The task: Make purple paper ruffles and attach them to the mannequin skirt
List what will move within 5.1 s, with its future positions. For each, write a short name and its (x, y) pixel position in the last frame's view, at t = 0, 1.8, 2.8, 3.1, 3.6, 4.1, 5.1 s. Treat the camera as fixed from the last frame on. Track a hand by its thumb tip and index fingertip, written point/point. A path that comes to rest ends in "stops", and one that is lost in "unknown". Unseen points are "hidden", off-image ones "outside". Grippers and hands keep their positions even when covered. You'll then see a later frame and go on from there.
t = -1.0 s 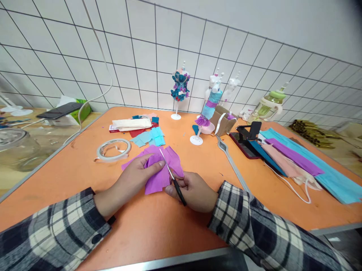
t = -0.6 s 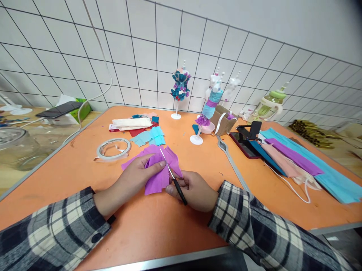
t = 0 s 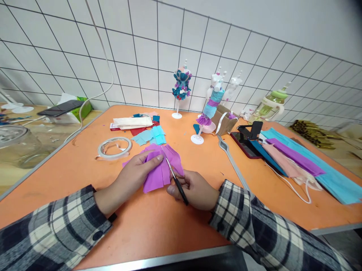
black-handled scissors: (175, 178) (174, 186) (175, 180) stops
right hand: (162, 196)/(171, 188) (165, 208)/(170, 197) (164, 193)/(171, 191) (161, 192)/(171, 190) (161, 191)/(171, 187) (160, 192)/(171, 188) (161, 194)/(174, 189)

